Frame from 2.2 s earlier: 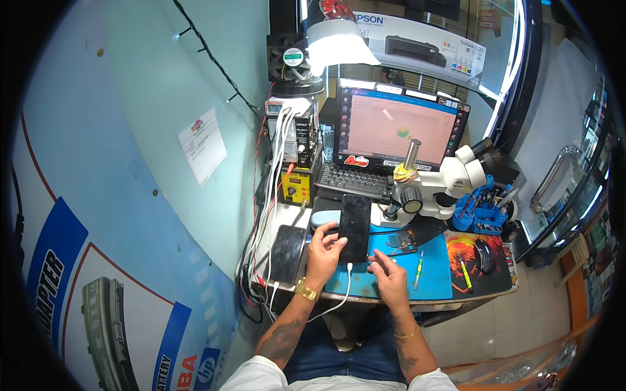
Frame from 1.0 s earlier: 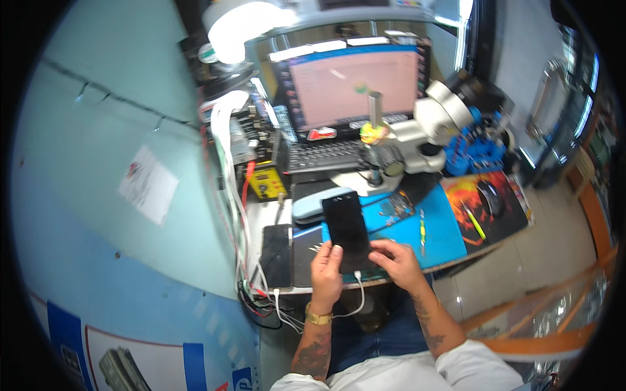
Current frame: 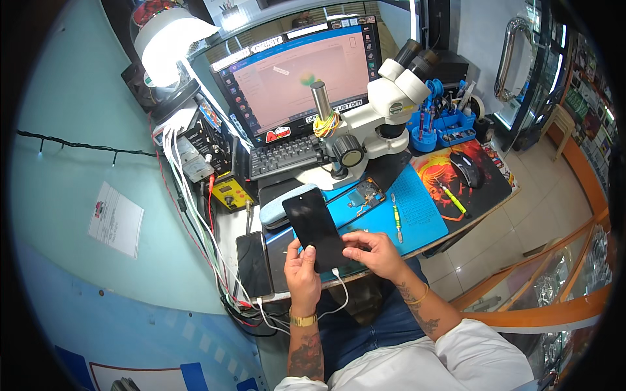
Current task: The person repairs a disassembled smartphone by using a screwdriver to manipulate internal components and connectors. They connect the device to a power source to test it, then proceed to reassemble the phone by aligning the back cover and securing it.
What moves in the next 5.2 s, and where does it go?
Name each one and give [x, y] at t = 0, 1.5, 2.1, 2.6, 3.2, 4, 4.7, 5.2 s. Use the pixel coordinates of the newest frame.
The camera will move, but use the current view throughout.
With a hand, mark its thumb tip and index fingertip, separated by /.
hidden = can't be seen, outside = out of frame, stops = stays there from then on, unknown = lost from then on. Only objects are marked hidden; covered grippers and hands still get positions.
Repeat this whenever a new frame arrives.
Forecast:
black smartphone with open back: [315, 230] [285, 259] [299, 250] [320, 242] stops
left hand: [309, 247]/[310, 235] [280, 257]/[302, 250] [287, 247]/[302, 247] [304, 249]/[309, 246] [308, 250]/[313, 248] [309, 251]/[312, 249] [313, 249]/[316, 247] [307, 253]/[309, 248]
right hand: [345, 251]/[342, 240] [334, 255]/[323, 243] [338, 263]/[325, 250] [340, 256]/[332, 246] [341, 252]/[332, 245] [341, 254]/[333, 244] [344, 252]/[336, 243] [339, 254]/[330, 246]

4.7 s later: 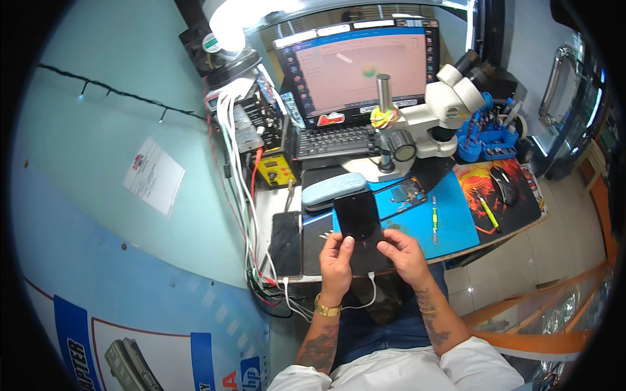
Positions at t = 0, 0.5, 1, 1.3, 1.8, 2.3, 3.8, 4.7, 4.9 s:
black smartphone with open back: [362, 233] [357, 232] [355, 233] [355, 233] [349, 233] [348, 234] [351, 233] stops
black phone mid-frame: [398, 198] [398, 198] [398, 198] [398, 198] [398, 198] [390, 201] [421, 183] [428, 172] [427, 172]
left hand: [350, 238]/[352, 236] [342, 241]/[345, 236] [342, 241]/[343, 237] [342, 241]/[344, 238] [334, 239]/[339, 239] [331, 239]/[336, 242] [337, 237]/[342, 238] stops

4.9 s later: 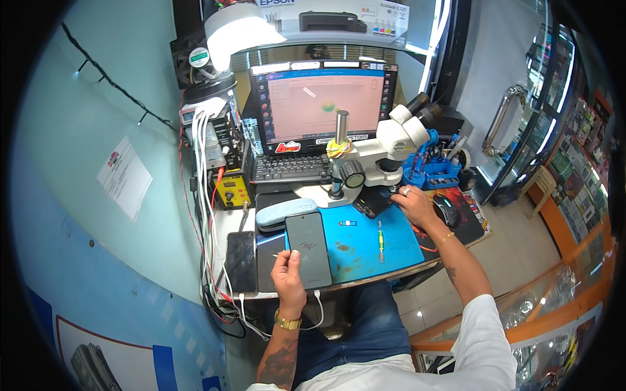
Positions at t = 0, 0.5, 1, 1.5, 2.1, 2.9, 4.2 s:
right hand: [399, 202]/[395, 199] [337, 246]/[332, 251] [335, 253]/[332, 258] stops

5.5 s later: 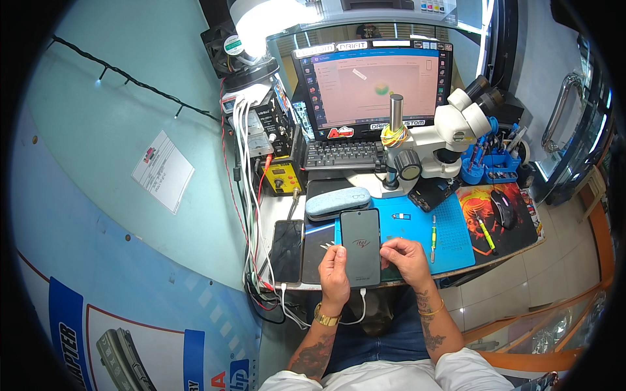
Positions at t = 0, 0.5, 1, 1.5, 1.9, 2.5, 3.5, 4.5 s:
black smartphone with open back: [361, 246] [360, 247] [361, 247] [354, 247] [354, 246] [355, 245] [365, 238] [349, 238]
green-yellow tool with metal ends: [433, 238] [433, 238] [433, 238] [433, 238] [433, 238] [433, 238] [476, 217] [475, 232]
left hand: [340, 248]/[350, 254] [341, 248]/[350, 253] [341, 248]/[350, 254] [333, 248]/[343, 252] [332, 247]/[342, 253] [334, 245]/[345, 252] [359, 243]/[357, 238] [345, 242]/[340, 245]

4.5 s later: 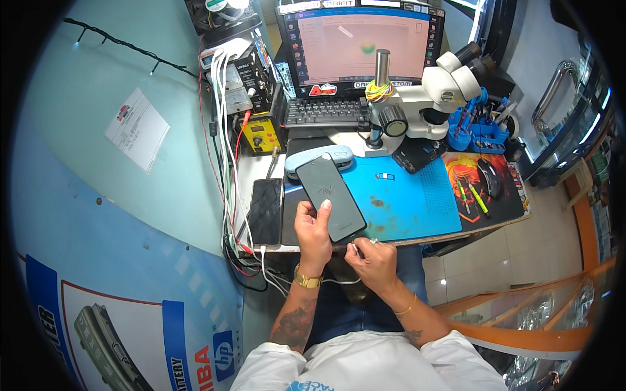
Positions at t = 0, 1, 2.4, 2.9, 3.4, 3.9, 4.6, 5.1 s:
black smartphone with open back: [331, 197] [335, 198] [356, 205] [352, 204] [355, 207] [346, 201] [333, 200] [332, 202]
left hand: [327, 202]/[322, 205] [330, 206]/[326, 206] [338, 206]/[345, 207] [334, 207]/[341, 208] [341, 209]/[345, 207] [333, 205]/[339, 200] [319, 206]/[324, 201] [318, 207]/[324, 200]
right hand: [349, 246]/[359, 252] [352, 245]/[346, 248] [375, 220]/[373, 212] [372, 220]/[367, 213] [373, 221]/[370, 215] [370, 226]/[369, 216] [355, 241]/[354, 242] [354, 244]/[355, 243]

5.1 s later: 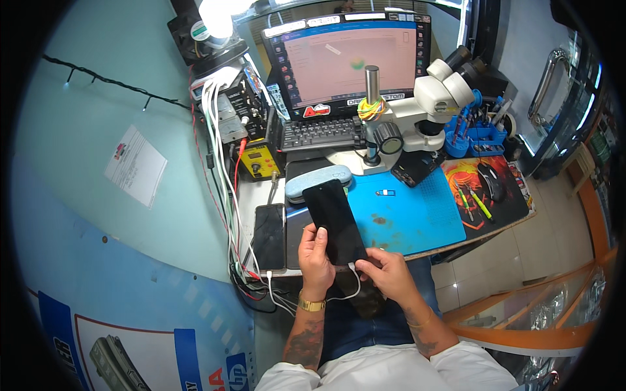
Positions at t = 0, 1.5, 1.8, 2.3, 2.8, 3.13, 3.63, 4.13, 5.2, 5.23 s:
black smartphone with open back: [335, 223] [341, 221] [337, 223] [339, 219] [347, 220] [347, 219] [330, 229] [306, 258] [372, 245] [374, 245]
white charging cable: [353, 295] [353, 295] [353, 295] [353, 295] [353, 295] [353, 295] [347, 305] [340, 305] hidden hidden
left hand: [321, 229]/[326, 222] [327, 227]/[332, 219] [323, 229]/[327, 220] [326, 226]/[330, 219] [334, 232]/[338, 214] [336, 233]/[338, 215] [336, 239]/[320, 211] [297, 269]/[308, 233] [373, 242]/[365, 226] [375, 242]/[365, 224]
right hand: [359, 263]/[360, 261] [384, 292]/[383, 264] outside [363, 241]/[364, 233] [366, 246]/[371, 242] [366, 245]/[370, 242] [340, 267]/[342, 256] [342, 296]/[341, 293] [399, 258]/[398, 250] [402, 250]/[401, 244]

